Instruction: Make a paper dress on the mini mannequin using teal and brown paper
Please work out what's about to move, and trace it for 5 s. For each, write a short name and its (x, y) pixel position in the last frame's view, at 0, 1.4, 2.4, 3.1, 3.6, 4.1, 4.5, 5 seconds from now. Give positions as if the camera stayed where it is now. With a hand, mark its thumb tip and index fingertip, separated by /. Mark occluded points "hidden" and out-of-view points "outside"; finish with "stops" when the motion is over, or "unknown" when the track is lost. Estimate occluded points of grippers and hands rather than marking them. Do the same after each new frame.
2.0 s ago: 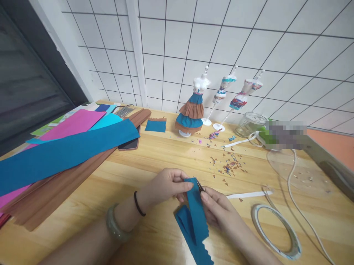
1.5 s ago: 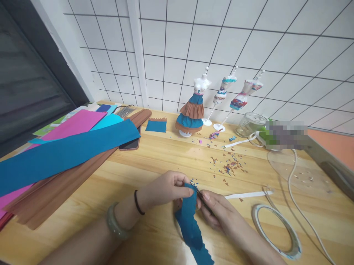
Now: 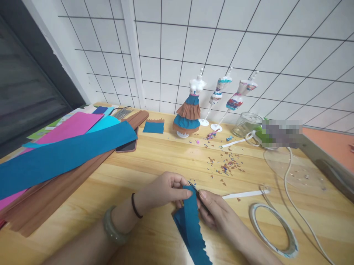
teal paper strip with zigzag edge: (191, 225) (195, 218) (192, 217) (209, 188) (220, 176) (221, 170) (229, 182) (230, 182)
small thread snips: (200, 196) hidden (221, 173) stops
left hand: (197, 194)/(190, 197) (198, 189)/(187, 194) (201, 217)/(197, 176) (190, 207)/(191, 173) (184, 192)/(182, 164) (182, 183)/(184, 160) (194, 207)/(204, 173) (187, 119)/(178, 103)

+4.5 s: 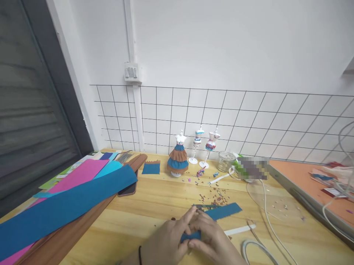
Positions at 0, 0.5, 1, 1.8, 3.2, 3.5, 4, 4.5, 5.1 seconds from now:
teal paper strip with zigzag edge: (213, 215) (216, 216) (217, 211) (212, 220) (205, 210) (205, 212) (205, 211) stops
mini mannequin in teal and brown dress: (178, 156) (179, 155) (180, 154) (174, 200) (172, 213) (174, 213) (175, 213) (176, 215) (178, 218)
left hand: (189, 246)/(194, 209) (177, 162)/(170, 150) (184, 145)/(174, 136) (183, 182)/(179, 166) (178, 188)/(183, 176) (180, 190)/(183, 179) (181, 192)/(184, 179) (182, 193)/(184, 180) (190, 193)/(188, 192)
right hand: (189, 248)/(187, 239) (193, 226)/(194, 236) (194, 225)/(195, 233) (207, 204)/(210, 214) (195, 186)/(197, 194) (194, 184)/(195, 193) stops

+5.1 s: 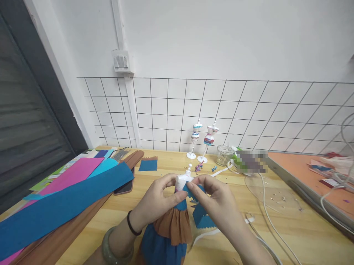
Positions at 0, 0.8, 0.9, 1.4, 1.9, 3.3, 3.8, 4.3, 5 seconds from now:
teal paper strip with zigzag edge: (200, 212) (198, 213) (198, 213) (196, 199) (195, 205) (200, 204) (201, 202) stops
left hand: (187, 193)/(185, 191) (182, 189)/(185, 187) (181, 189)/(183, 192) (175, 186)/(179, 189) (176, 189)/(181, 187) (179, 193)/(185, 185) stops
right hand: (189, 182)/(191, 191) (187, 183)/(192, 190) (187, 184)/(192, 191) (189, 189)/(190, 188) (187, 195)/(183, 202) (189, 192)/(190, 200) stops

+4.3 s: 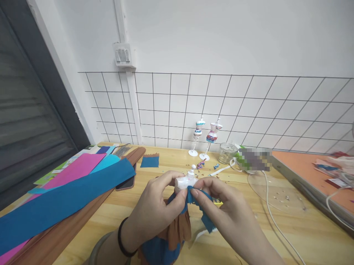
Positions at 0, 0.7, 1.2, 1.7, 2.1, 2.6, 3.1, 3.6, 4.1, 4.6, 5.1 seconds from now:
teal paper strip with zigzag edge: (206, 200) (206, 199) (207, 200) (207, 201) (206, 204) (205, 201) (204, 203) (206, 202) (205, 204) (207, 210) (208, 202)
left hand: (183, 188)/(191, 184) (183, 189)/(191, 183) (184, 188)/(190, 185) (187, 193)/(190, 186) (184, 194)/(190, 187) (183, 187)/(186, 185) (181, 187)/(184, 182) stops
right hand: (193, 189)/(194, 198) (194, 189)/(194, 199) (195, 189)/(195, 200) (195, 188)/(195, 199) (194, 188)/(201, 197) (194, 188)/(197, 192) (192, 199)/(188, 206) (193, 191)/(194, 200) (193, 198)/(187, 204) (191, 205)/(190, 215) (192, 192)/(190, 203)

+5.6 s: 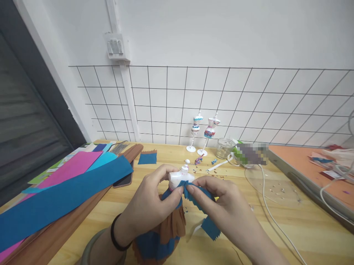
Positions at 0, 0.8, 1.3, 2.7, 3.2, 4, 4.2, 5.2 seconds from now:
teal paper strip with zigzag edge: (206, 197) (206, 199) (207, 199) (200, 207) (200, 203) (201, 206) (203, 205) (199, 203)
mini mannequin in teal and brown dress: (169, 221) (171, 220) (171, 218) (169, 222) (174, 222) (176, 223) (175, 224) (170, 223)
left hand: (178, 186)/(182, 175) (181, 188)/(182, 177) (180, 186)/(184, 176) (179, 182)/(184, 183) (183, 186)/(185, 165) (187, 195)/(186, 171) (184, 190)/(186, 173) (180, 186)/(182, 172)
right hand: (189, 185)/(187, 198) (191, 184)/(189, 200) (191, 183)/(193, 198) (187, 186)/(198, 206) (190, 186)/(197, 205) (194, 182)/(204, 208) (197, 180)/(203, 208) (190, 191)/(189, 201)

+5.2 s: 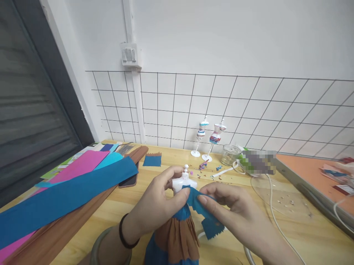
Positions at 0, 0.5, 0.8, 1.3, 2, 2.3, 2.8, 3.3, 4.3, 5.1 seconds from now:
teal paper strip with zigzag edge: (206, 208) (207, 207) (208, 206) (212, 207) (210, 209) (210, 205) (211, 203) (211, 204) (209, 211) (188, 213)
mini mannequin in teal and brown dress: (177, 225) (178, 224) (179, 225) (180, 226) (179, 226) (179, 226) (180, 226) (179, 227) (178, 226) (165, 222)
left hand: (187, 189)/(189, 175) (189, 191)/(191, 175) (189, 191)/(192, 176) (189, 200)/(194, 175) (191, 196)/(193, 178) (191, 199)/(193, 176) (191, 202)/(195, 177) (191, 202)/(194, 177) (195, 193)/(193, 184) (183, 185)/(182, 180)
right hand: (197, 195)/(195, 204) (198, 196)/(190, 196) (196, 196)/(193, 202) (199, 197)/(201, 206) (199, 197)/(198, 207) (199, 196)/(196, 203) (198, 193)/(199, 202) (198, 194)/(202, 198) (194, 193)/(201, 191) (190, 200)/(188, 205)

